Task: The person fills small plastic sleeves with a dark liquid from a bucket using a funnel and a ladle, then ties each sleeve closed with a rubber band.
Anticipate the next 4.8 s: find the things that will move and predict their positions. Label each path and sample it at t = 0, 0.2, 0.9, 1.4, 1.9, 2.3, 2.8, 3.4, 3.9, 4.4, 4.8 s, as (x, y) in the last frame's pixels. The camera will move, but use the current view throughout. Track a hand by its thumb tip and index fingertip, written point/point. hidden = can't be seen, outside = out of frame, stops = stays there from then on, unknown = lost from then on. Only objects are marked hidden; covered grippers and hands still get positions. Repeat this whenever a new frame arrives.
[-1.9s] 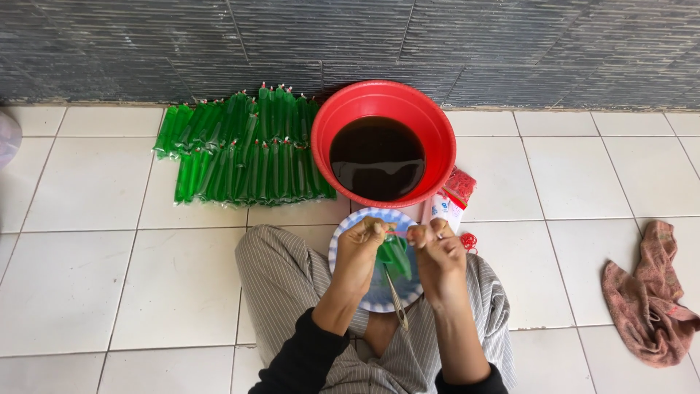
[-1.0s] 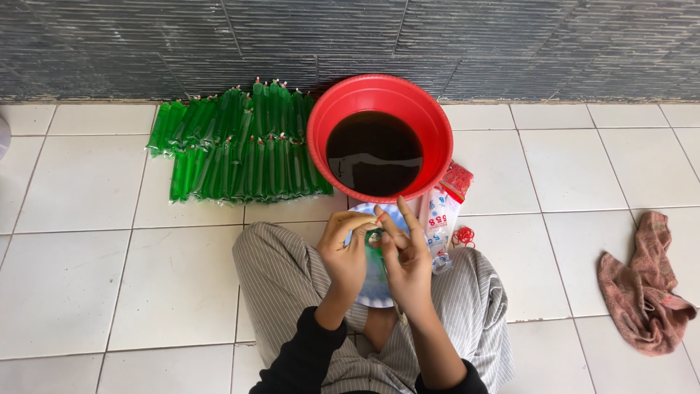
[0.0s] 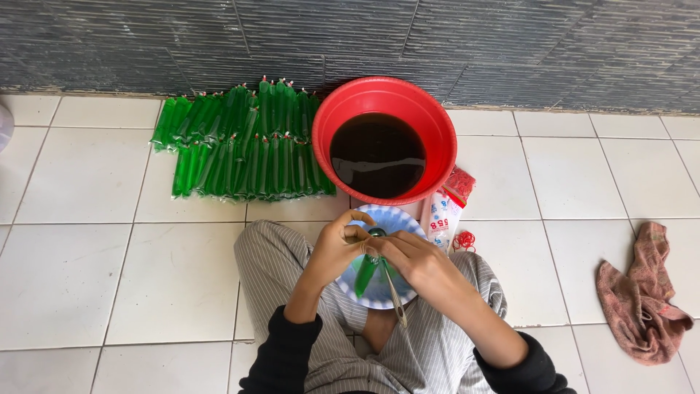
tied green-filled plastic sleeve: (366, 274) (367, 278) (361, 240) (284, 181) (265, 150) (274, 152) hidden hidden hidden hidden hidden
left hand: (382, 242)/(375, 224) (383, 245)/(376, 231) (355, 260)/(365, 254) (286, 203)/(279, 191) (277, 170)/(271, 151) (282, 181)/(275, 156) (375, 211)/(382, 196) (429, 256)/(437, 243) (451, 240)/(442, 221) (447, 247)/(442, 233) (450, 251)/(442, 237)
right hand: (381, 249)/(371, 251) (378, 254)/(373, 258) (389, 206)/(376, 204) (291, 200)/(291, 183) (267, 152)/(263, 140) (275, 166)/(277, 155) (412, 236)/(411, 229) (436, 244)/(443, 244) (474, 234)/(473, 228) (458, 266)/(459, 265) (460, 268)/(463, 269)

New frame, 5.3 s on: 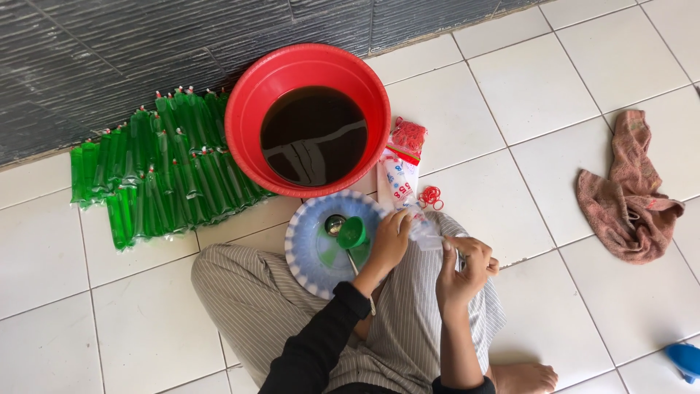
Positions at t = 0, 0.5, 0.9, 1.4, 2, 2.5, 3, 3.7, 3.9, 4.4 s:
clear plastic sleeve: (429, 238) (393, 257) (297, 294) (293, 276) (304, 270) (305, 281) (305, 292) (317, 278) (310, 264) (312, 266)
green funnel: (351, 233) (351, 233) (351, 235) (357, 224) (346, 236) (327, 253) (295, 250) (297, 242) (297, 241) (304, 241)
metal ladle: (351, 260) (351, 260) (351, 260) (351, 260) (351, 260) (351, 260) (354, 251) (367, 148) (360, 139) (337, 167)
printed pack of plastic sleeves: (402, 190) (388, 208) stops
left hand: (410, 219)/(410, 208) (363, 291)/(365, 296) (271, 311)/(298, 326) (301, 271)/(277, 253) (319, 267)/(299, 247) (324, 273)/(294, 239) (304, 276)/(265, 250) (302, 262)/(269, 235) (301, 260)/(273, 236) (301, 262)/(281, 234)
right hand: (445, 240)/(445, 243) (426, 218)/(424, 223) (349, 252)/(345, 248) (358, 245)/(362, 240) (347, 261)/(352, 260) (329, 278)/(330, 271) (364, 264)/(372, 260) (392, 182)/(391, 169) (378, 160)/(378, 154) (359, 165)/(361, 165)

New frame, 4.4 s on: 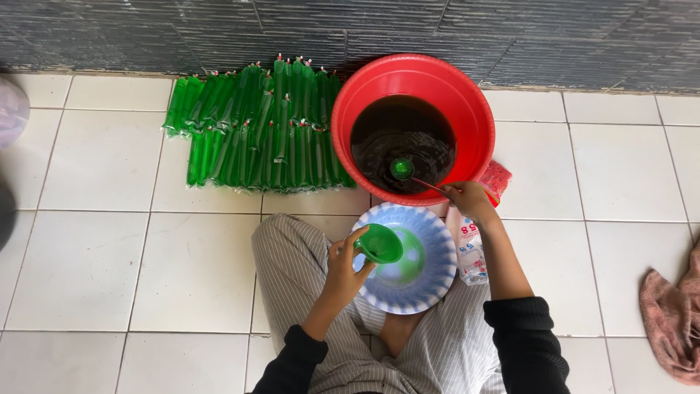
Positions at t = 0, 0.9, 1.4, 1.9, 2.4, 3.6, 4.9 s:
clear plastic sleeve: (385, 270) (403, 237) (399, 236) (396, 213) (393, 207) (406, 226) (392, 204)
green funnel: (378, 243) (416, 210) (419, 204) (408, 169) (404, 164) (426, 194) (398, 157)
metal ladle: (424, 183) (449, 225) (451, 237) (457, 170) (431, 189) (459, 211) (446, 168)
left hand: (373, 262)/(366, 230) (411, 224)/(403, 189) (416, 216)/(405, 182) (406, 185)/(395, 150) (406, 181)/(393, 147) (425, 209)/(413, 167) (402, 176)/(385, 139)
right hand: (446, 188)/(444, 188) (481, 242)/(476, 233) (478, 272)/(477, 259) (474, 204)/(478, 199) (445, 192)/(444, 193) (497, 253)/(498, 240) (461, 187)/(465, 187)

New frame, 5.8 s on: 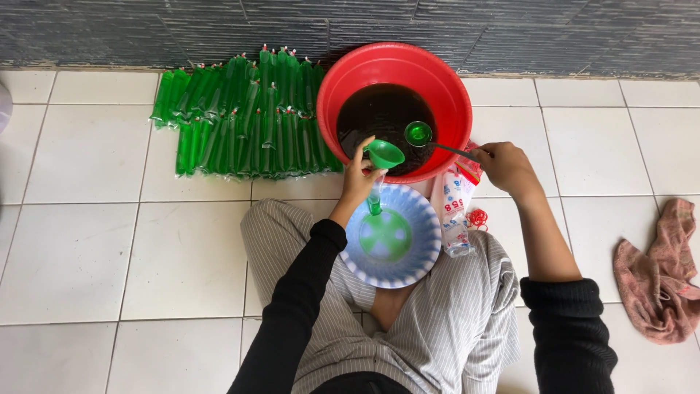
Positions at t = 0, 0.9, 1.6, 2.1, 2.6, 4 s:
clear plastic sleeve: (374, 197) (390, 193) (378, 191) (375, 178) (372, 180) (390, 185)
green funnel: (384, 154) (411, 157) (393, 151) (375, 134) (375, 135) (405, 141)
metal ladle: (443, 147) (442, 175) (448, 159) (417, 157) (416, 161) (447, 158)
left hand: (386, 170)/(372, 137) (412, 177)/(401, 132) (396, 169)/(382, 127) (381, 150)/(361, 115) (380, 152)/(362, 118) (409, 162)/(391, 117)
right hand: (475, 155)/(475, 158) (477, 220)/(475, 200) (470, 185)/(474, 180) (434, 169)/(438, 168) (442, 164)/(442, 166) (483, 201)/(484, 189)

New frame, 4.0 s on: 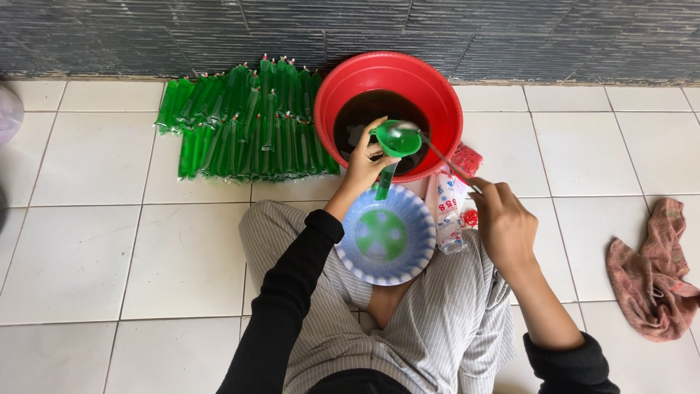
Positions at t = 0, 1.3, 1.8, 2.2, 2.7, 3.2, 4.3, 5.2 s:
clear plastic sleeve: (385, 182) (373, 171) (372, 182) (374, 184) (378, 185) (375, 185) (374, 205) (378, 208)
green funnel: (398, 139) (374, 130) (385, 140) (388, 138) (393, 140) (385, 141) (383, 173) (430, 187)
metal ladle: (437, 153) (419, 165) (447, 144) (446, 135) (436, 142) (449, 137) (389, 250) (371, 213)
left hand: (403, 160)/(385, 117) (379, 141)/(361, 109) (387, 157)/(373, 117) (393, 156)/(379, 114) (396, 162)/(382, 116) (390, 161)/(373, 118) (381, 177)/(364, 143) (389, 199)/(385, 175)
right hand: (473, 193)/(473, 181) (447, 163)/(446, 166) (488, 143)/(488, 148) (492, 136)/(492, 138) (482, 155)/(479, 150) (491, 155)/(484, 151) (416, 273)/(418, 265) (451, 184)/(447, 185)

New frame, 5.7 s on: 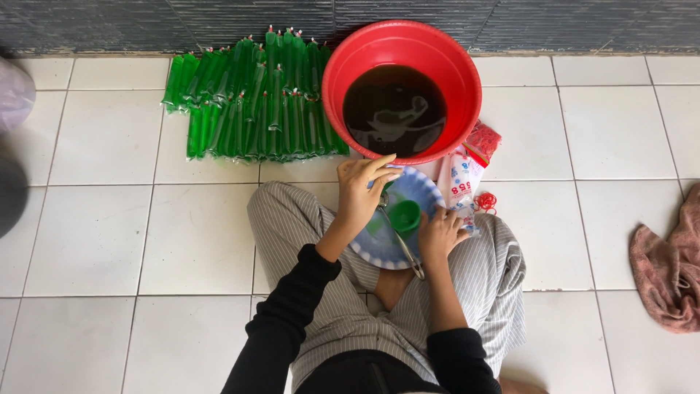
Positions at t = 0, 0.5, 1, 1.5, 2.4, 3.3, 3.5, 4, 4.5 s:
clear plastic sleeve: (386, 188) (391, 169) (384, 177) (382, 175) (370, 177) (389, 162) (385, 158) (368, 169) (381, 152)
left hand: (393, 174)/(396, 156) (403, 149)/(410, 130) (409, 137)/(406, 97) (410, 132)/(404, 93) (401, 133)/(399, 95) (407, 148)/(394, 101) (408, 134)/(396, 90) (399, 124)/(392, 74) (395, 122)/(370, 70)
right hand: (420, 214)/(433, 209) (361, 198)/(369, 192) (367, 196)/(366, 188) (371, 199)/(370, 193) (362, 196)/(363, 190) (408, 167)/(412, 149) (394, 164)/(401, 143) (357, 176)/(362, 168) (377, 167)/(385, 150)

